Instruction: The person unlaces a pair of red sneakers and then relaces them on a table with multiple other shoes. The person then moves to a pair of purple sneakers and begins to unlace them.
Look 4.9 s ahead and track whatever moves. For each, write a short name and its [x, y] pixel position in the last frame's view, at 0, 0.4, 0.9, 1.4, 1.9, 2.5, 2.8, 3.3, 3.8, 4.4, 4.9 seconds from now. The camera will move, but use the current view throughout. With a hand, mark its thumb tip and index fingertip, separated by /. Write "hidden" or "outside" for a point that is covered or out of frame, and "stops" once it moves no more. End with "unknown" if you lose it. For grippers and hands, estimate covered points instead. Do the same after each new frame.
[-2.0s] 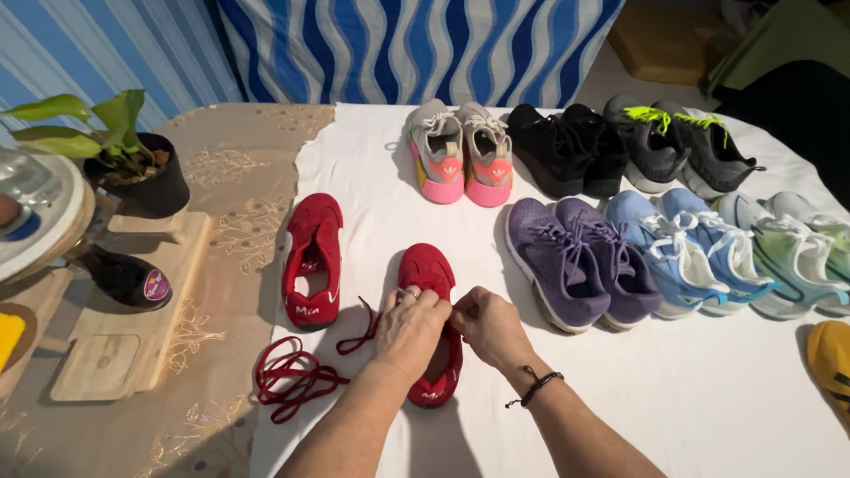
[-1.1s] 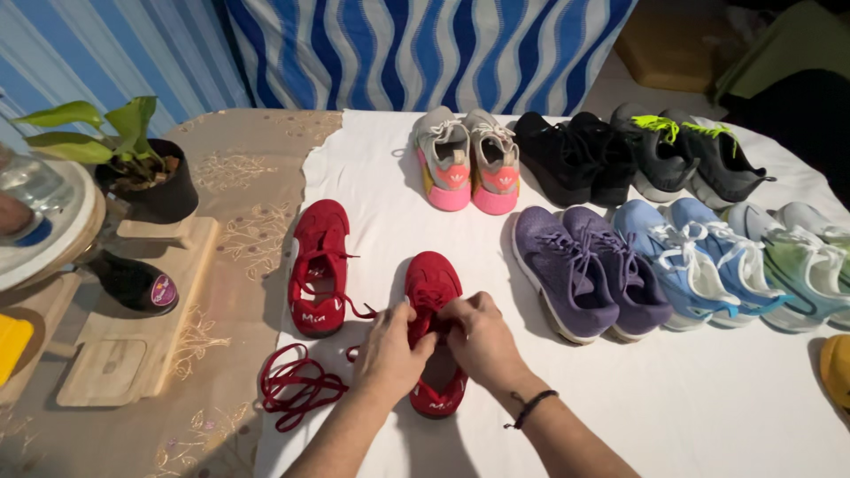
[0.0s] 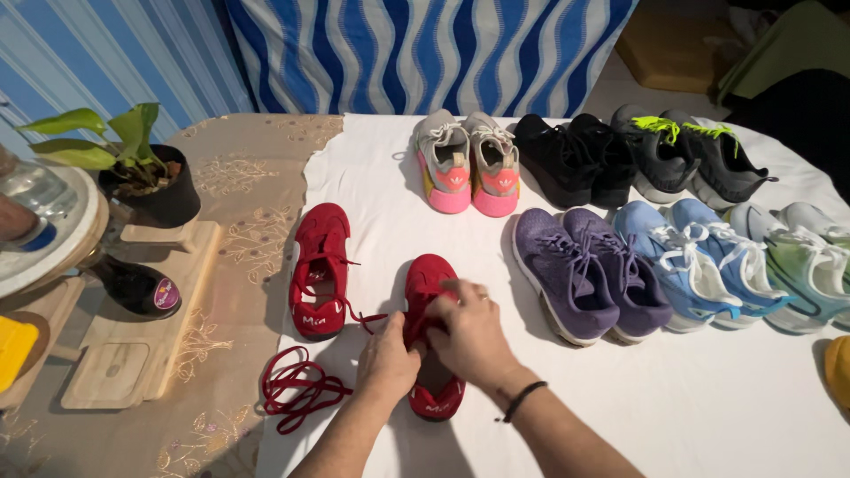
red shoelace: [425, 309] [442, 306] [444, 314] [426, 312] [427, 313] [455, 316] [459, 318] [452, 316] [431, 308] [457, 316] [398, 307]
left hand: [421, 343]/[405, 326] [419, 342]/[407, 331] [421, 345]/[408, 331] [420, 345]/[408, 329] [420, 341]/[408, 331] [418, 339]/[404, 330] [433, 335]/[431, 308] [422, 324]/[432, 316] [394, 293]/[390, 285] [437, 317]/[446, 310] [338, 268]/[324, 244]
right hand: [442, 330]/[436, 311] [467, 306]/[470, 293] [528, 281]/[530, 270] [455, 307]/[457, 306] [449, 326]/[451, 304] [543, 264]/[557, 259] [460, 333]/[478, 313] [468, 325]/[466, 329] stops

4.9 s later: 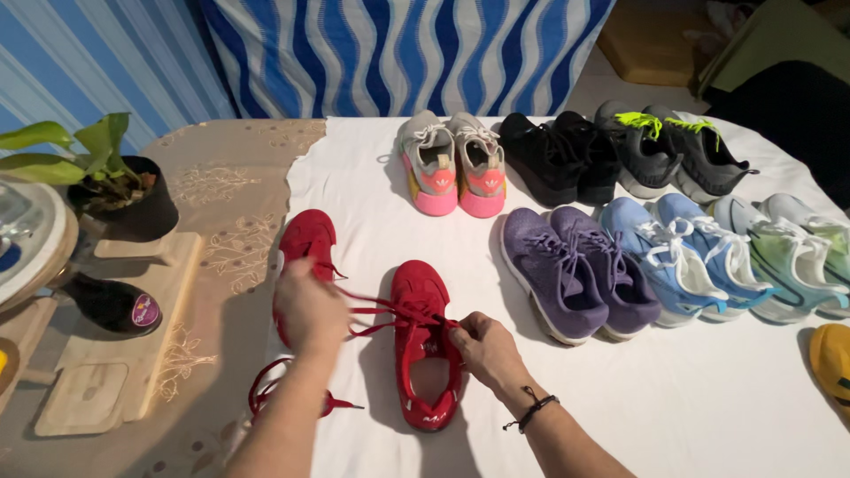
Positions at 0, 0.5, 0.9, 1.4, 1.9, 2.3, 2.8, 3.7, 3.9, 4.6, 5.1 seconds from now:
red shoelace: [385, 313] [375, 298] [363, 313] [401, 317] [411, 312] [405, 312] [445, 313] [444, 319] [444, 321] [429, 318] [377, 310]
left hand: [322, 276]/[307, 252] [401, 310]/[412, 297] [326, 285]/[318, 262] [400, 338]/[387, 331] [406, 343]/[395, 331] [405, 342]/[395, 332] [410, 343]/[396, 328] [409, 377]/[432, 330] [414, 359]/[432, 325] [411, 322]/[407, 310] [430, 325]/[434, 310]
right hand: [453, 329]/[454, 333] [457, 331]/[461, 333] [444, 336]/[432, 315] [424, 346]/[434, 334] [454, 305]/[462, 281] [431, 315]/[437, 312] [532, 270]/[569, 246] [450, 329]/[455, 332] stops

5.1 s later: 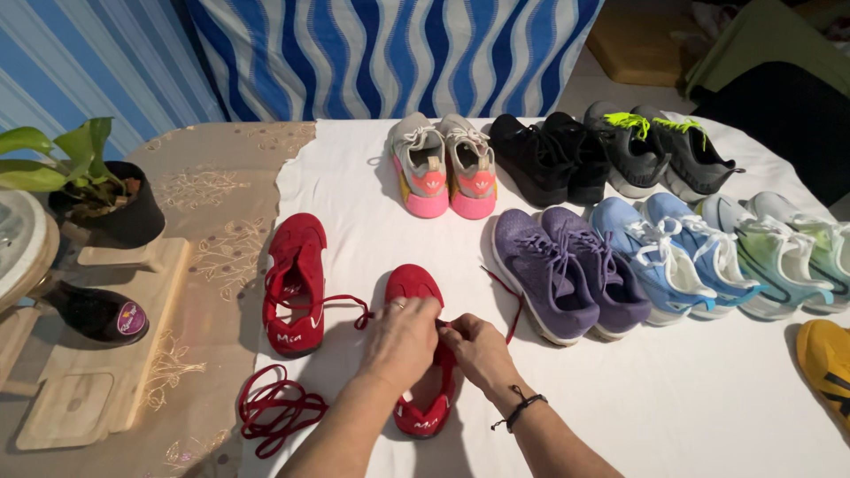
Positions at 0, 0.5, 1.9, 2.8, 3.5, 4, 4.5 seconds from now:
red shoelace: [372, 313] [397, 313] [376, 312] [383, 313] [410, 317] [389, 317] [420, 316]
left hand: [426, 328]/[429, 313] [342, 300]/[340, 285] [410, 357]/[392, 330] [407, 348]/[388, 328] [404, 338]/[395, 337] [400, 344]/[393, 338] [399, 344]/[391, 342]
right hand: [445, 331]/[448, 334] [451, 330]/[454, 335] [427, 354]/[415, 320] [422, 346]/[422, 323] [475, 303]/[483, 291] [426, 333]/[422, 315] [501, 275]/[517, 275]

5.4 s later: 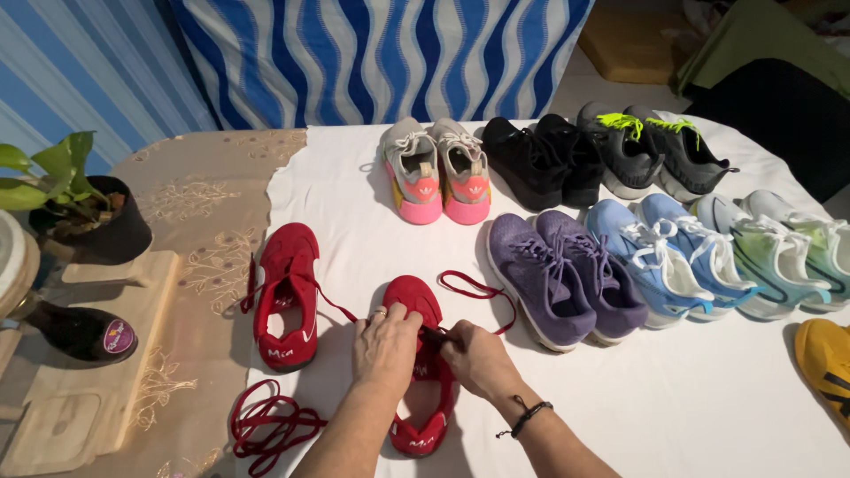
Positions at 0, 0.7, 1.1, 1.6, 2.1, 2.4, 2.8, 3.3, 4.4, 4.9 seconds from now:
red shoelace: [432, 329] [428, 327] [404, 322] [432, 319] [387, 315] [407, 320] [359, 317] [324, 302] [373, 324] [454, 254]
left hand: [406, 333]/[412, 327] [416, 341]/[416, 323] [364, 303]/[363, 307] [420, 330]/[422, 318] [348, 296]/[347, 287] [377, 304]/[383, 285] [407, 321]/[414, 310] [205, 265]/[194, 268] [420, 388]/[412, 358] [409, 364]/[400, 366]
right hand: [447, 346]/[451, 343] [446, 345]/[452, 340] [448, 345]/[454, 343] [446, 345]/[450, 342] [447, 347]/[454, 344] [444, 347]/[450, 344] [445, 346]/[451, 345] [447, 347]/[453, 345] [435, 314]/[440, 316] [547, 120]/[552, 123]

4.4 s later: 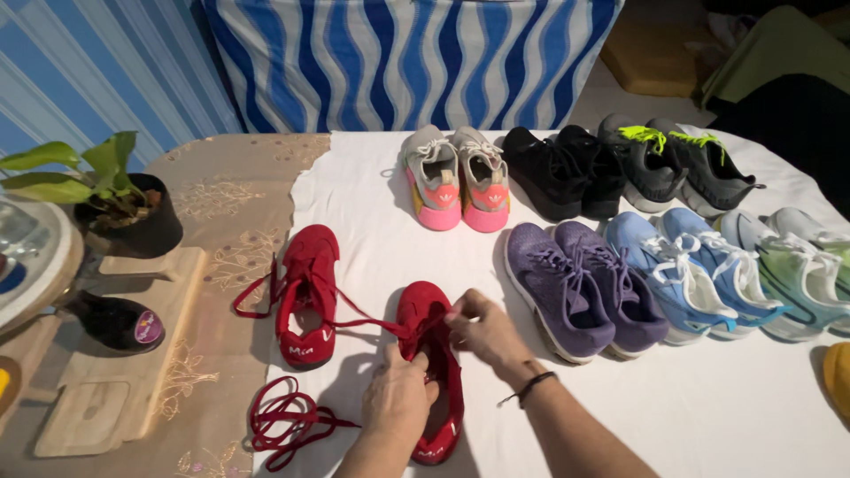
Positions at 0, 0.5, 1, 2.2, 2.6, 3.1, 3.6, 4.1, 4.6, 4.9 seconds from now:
red sneaker: [429, 370] [430, 372] [434, 368] [420, 339] [424, 342] [412, 349] [365, 276] [356, 289] [341, 349] [343, 378]
red sneaker: [308, 296] [308, 296] [308, 296] [308, 296] [308, 296] [308, 296] [308, 296] [292, 295] [266, 356] [262, 394]
red shoelace: [388, 325] [473, 259] [461, 195] [376, 52] [328, 250] [305, 375] [203, 368] [182, 358] [148, 263] [171, 170]
red shoelace: [290, 421] [290, 421] [290, 421] [290, 421] [290, 421] [272, 409] [195, 376] [171, 363] [129, 266] [147, 171]
left hand: [433, 391]/[425, 361] [422, 367]/[413, 368] [463, 277]/[437, 242] outside/[378, 45] [352, 223]/[358, 252] [309, 433]/[309, 381] [170, 394]/[179, 359] [166, 385]/[175, 365] [150, 287]/[124, 262] [156, 202]/[154, 173]
right hand: [449, 317]/[454, 319] [571, 129]/[576, 131] [501, 80]/[507, 80] [419, 376]/[418, 357] [412, 395]/[430, 355] [415, 405]/[424, 398] [349, 342]/[359, 324] [324, 365]/[313, 323] [303, 419]/[289, 407] [291, 448]/[296, 431]

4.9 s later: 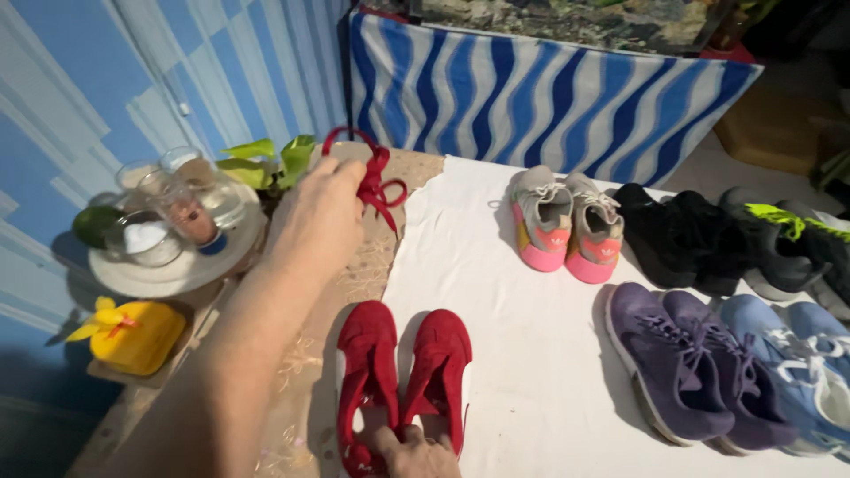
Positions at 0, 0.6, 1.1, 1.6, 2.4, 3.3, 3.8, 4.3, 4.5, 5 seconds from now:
red sneaker: [436, 388] [429, 345] [458, 238] [482, 225] [478, 208] stops
red sneaker: [367, 385] [374, 330] [406, 224] [440, 213] [437, 201] stops
red shoelace: [372, 181] [378, 217] [388, 175] [420, 154] [493, 80] [384, 208] [390, 221] [398, 245] stops
red shoelace: [372, 183] [378, 220] [386, 182] [415, 163] [492, 83] [382, 211] [387, 225] [394, 252] stops
purple sneaker: [664, 362] [664, 362] [664, 362] [664, 362] [664, 362] [664, 362] [664, 362] [655, 345] [636, 334] [506, 373]
purple sneaker: [730, 369] [730, 369] [730, 369] [730, 369] [730, 369] [730, 369] [730, 369] [708, 337] [697, 328] [572, 388]
left hand: [355, 206]/[358, 181] [365, 237]/[375, 199] [373, 206]/[379, 187] [404, 184]/[403, 172] [472, 100]/[477, 86] [383, 232]/[375, 210] [401, 260]/[399, 238] [547, 335]/[549, 316] [576, 340]/[575, 319] [534, 423]/[512, 361]
right hand: [382, 442]/[389, 427] [352, 406]/[368, 393] [399, 281]/[409, 267] [435, 257]/[439, 228] [473, 259]/[473, 219] [512, 249]/[523, 211] [609, 274]/[631, 246] [716, 371]/[749, 343] [695, 366]/[742, 340] [557, 430]/[591, 389]

